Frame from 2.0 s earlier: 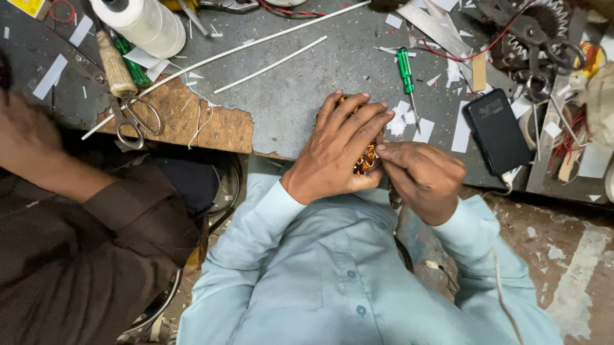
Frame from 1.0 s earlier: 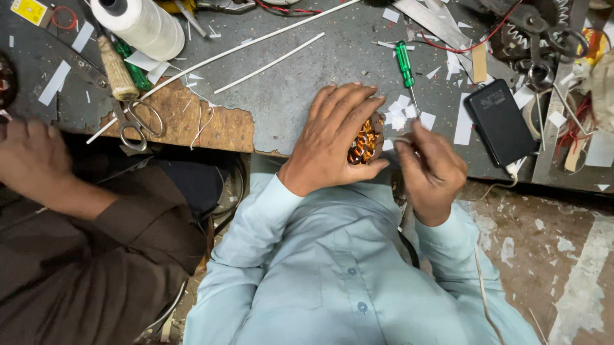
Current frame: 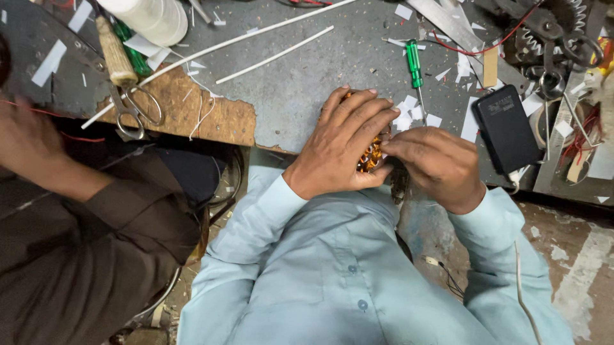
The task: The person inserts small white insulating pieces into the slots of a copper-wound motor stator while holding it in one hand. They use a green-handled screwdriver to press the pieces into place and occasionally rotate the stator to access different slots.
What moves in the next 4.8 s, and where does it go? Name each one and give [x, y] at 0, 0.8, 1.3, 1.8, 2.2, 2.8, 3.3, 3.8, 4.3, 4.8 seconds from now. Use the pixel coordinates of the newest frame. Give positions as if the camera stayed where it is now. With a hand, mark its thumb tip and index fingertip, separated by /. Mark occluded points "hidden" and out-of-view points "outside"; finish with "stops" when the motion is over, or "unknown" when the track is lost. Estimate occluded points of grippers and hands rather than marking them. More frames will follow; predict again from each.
copper-wound motor stator with shaft: [356, 133] [353, 135] [358, 134] [360, 136] [360, 136] [358, 136] [354, 140] [351, 143] [363, 143] [349, 149]
small white insulating piece: [384, 140] [388, 153] [421, 153] [402, 152] [398, 153] [394, 153] [398, 150] [403, 146] [407, 143] [394, 149]
left hand: [384, 169]/[395, 111] [386, 166]/[388, 116] [395, 164]/[389, 111] [393, 163]/[386, 107] [392, 166]/[388, 107] [392, 164]/[393, 112] [391, 165]/[384, 118] [392, 166]/[380, 121] [398, 172]/[388, 120] [373, 181]/[364, 133]
right hand: [394, 151]/[389, 143] [390, 140]/[392, 143] [435, 138]/[438, 131] [405, 155]/[410, 156] [403, 163]/[399, 158] [396, 164]/[388, 156] [391, 159]/[393, 149] [397, 135]/[400, 128] [414, 150]/[419, 142] [399, 156]/[405, 152]

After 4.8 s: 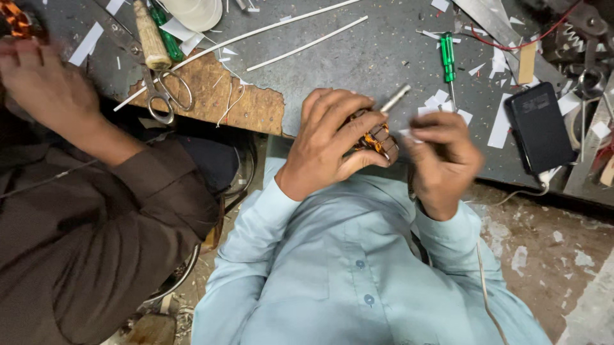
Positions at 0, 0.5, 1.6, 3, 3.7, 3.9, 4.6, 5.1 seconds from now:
copper-wound motor stator with shaft: [363, 132] [363, 130] [364, 133] [359, 133] [355, 132] [354, 133] [354, 122] [353, 125]
small white insulating piece: [408, 134] [406, 156] [398, 151] [399, 150] [387, 144] [387, 145] [378, 149] [374, 145]
left hand: [386, 166]/[378, 115] [384, 153]/[383, 111] [386, 152]/[381, 118] [379, 149]/[373, 117] [377, 150]/[370, 118] [375, 149]/[372, 119] [371, 137]/[364, 104] [372, 140]/[368, 109]
right hand: [413, 142]/[419, 137] [415, 153]/[416, 144] [403, 148]/[402, 142] [410, 152]/[413, 144] [395, 148]/[396, 144] [395, 152]/[387, 145] [380, 148]/[384, 150] [383, 150]/[373, 145]

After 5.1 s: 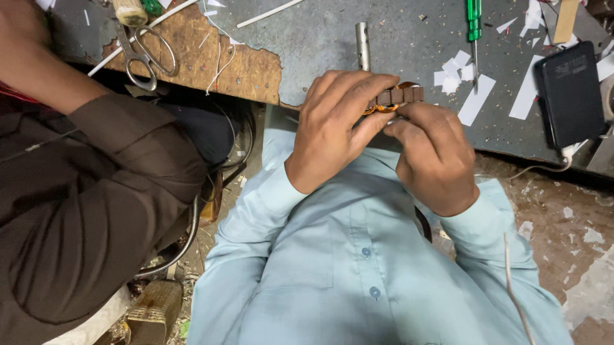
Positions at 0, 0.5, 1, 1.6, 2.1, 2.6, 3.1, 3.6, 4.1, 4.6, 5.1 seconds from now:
copper-wound motor stator with shaft: [370, 98] [361, 92] [365, 105] [365, 114] [374, 108] [373, 108] [373, 109] [375, 110] [375, 108] stops
green-handled screwdriver: [474, 34] [474, 34] [474, 34] [474, 34] [491, 20] [526, 115] [513, 107] [516, 138] [430, 179] [393, 178] [537, 59]
small white insulating piece: [391, 122] [447, 66] [452, 22] stops
left hand: [390, 116]/[389, 79] [379, 112]/[370, 72] [374, 128]/[374, 80] [377, 130]/[375, 96] [387, 124]/[381, 91] [383, 127]/[379, 89] [384, 126]/[379, 93] [385, 129]/[382, 94] [385, 124]/[382, 91] [386, 118]/[382, 88] [381, 119]/[377, 86]
right hand: [402, 128]/[392, 121] [456, 73]/[453, 61] [383, 117]/[400, 109] [391, 104]/[397, 111] [488, 38]/[505, 22] [508, 110]/[534, 91] [497, 111]/[515, 93] [500, 136]/[534, 119] [414, 164]/[433, 156] [393, 165]/[399, 146] [530, 69]/[545, 62]

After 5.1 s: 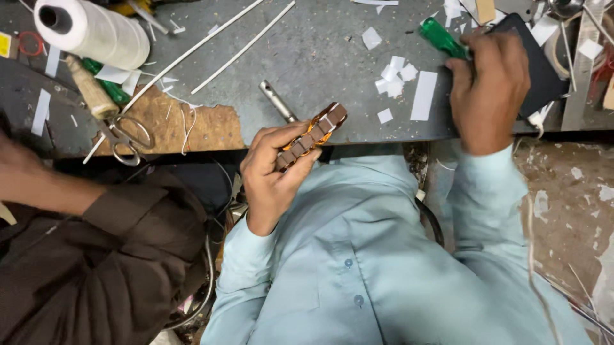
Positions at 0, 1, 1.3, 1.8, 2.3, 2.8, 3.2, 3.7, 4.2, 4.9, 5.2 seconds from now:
copper-wound motor stator with shaft: [304, 142] [309, 139] [307, 139] [306, 140] [304, 138] [305, 141] [302, 147] [306, 158] [311, 160] [312, 154] [306, 149]
small white insulating piece: hidden hidden [384, 115] [364, 148] [328, 137] [326, 145] [321, 151] [320, 168] [327, 172] [326, 163] [313, 152]
left hand: [316, 152]/[299, 127] [320, 152]/[302, 125] [317, 152]/[299, 125] [319, 151]/[302, 124] [320, 152]/[301, 122] [318, 152]/[305, 129] [318, 167]/[302, 133] [322, 187]/[306, 153] [327, 188]/[313, 159] [327, 178]/[313, 155] [314, 166]/[300, 140]
right hand: [453, 63]/[463, 55] [368, 156]/[377, 111] [379, 139]/[411, 95] [376, 144]/[374, 138] [342, 139]/[339, 134] [336, 161]/[331, 154] [329, 154]/[327, 143] [337, 178]/[322, 145] [330, 177]/[331, 149] [328, 169]/[329, 141] [348, 138]/[347, 107]

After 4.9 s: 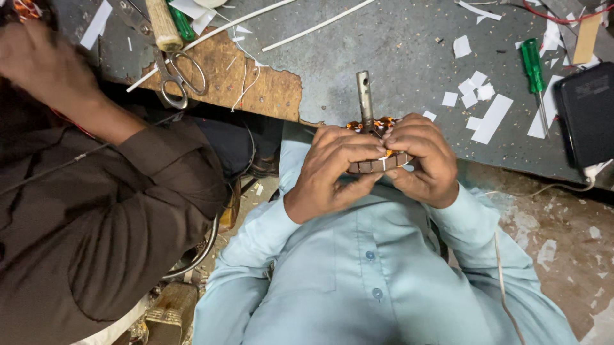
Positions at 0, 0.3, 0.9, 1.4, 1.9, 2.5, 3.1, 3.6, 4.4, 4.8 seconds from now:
copper-wound motor stator with shaft: [371, 150] [369, 144] [370, 135] [367, 136] [368, 133] [369, 147] [369, 142] [373, 124] [376, 103] [381, 106]
green-handled screwdriver: [536, 85] [536, 85] [484, 169] [442, 170] [447, 167] [420, 162] hidden hidden hidden hidden
small white insulating piece: [384, 164] [374, 149] [379, 135] [377, 134] [377, 131] [379, 163] [391, 135] [398, 118] [402, 90] [405, 98]
left hand: [379, 178]/[376, 152] [370, 163]/[368, 133] [377, 148]/[373, 119] [373, 148]/[371, 119] [374, 149]/[372, 116] [370, 182]/[371, 146] [360, 169]/[356, 142] [369, 162]/[367, 136] [369, 149]/[365, 124] [371, 153]/[368, 127]
right hand: [382, 170]/[392, 142] [404, 144]/[416, 113] [455, 158]/[472, 148] [434, 178]/[400, 158] [441, 176]/[412, 152] [388, 168]/[398, 136] [393, 129]/[392, 109] [397, 80]/[402, 60] [408, 65]/[408, 48] [413, 56]/[411, 41]

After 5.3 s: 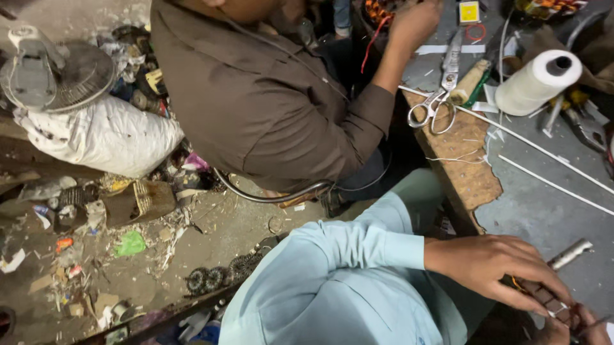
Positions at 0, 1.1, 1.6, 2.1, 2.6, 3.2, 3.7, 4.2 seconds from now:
copper-wound motor stator with shaft: [532, 292] [528, 291] [530, 284] [548, 269] [533, 288] [529, 288] [553, 282] [596, 293]
left hand: [531, 310]/[560, 297] [527, 306]/[559, 295] [403, 103]/[363, 62] [530, 86]/[543, 34] [537, 309]/[576, 290] [533, 308]/[565, 288] [556, 301]/[588, 282] [589, 322]/outside
right hand: [573, 300]/[572, 293] [561, 295]/[575, 287] [557, 297]/[572, 291] [560, 292]/[576, 285] [561, 291]/[576, 286] [544, 284]/[558, 280] [567, 287]/[585, 284] outside

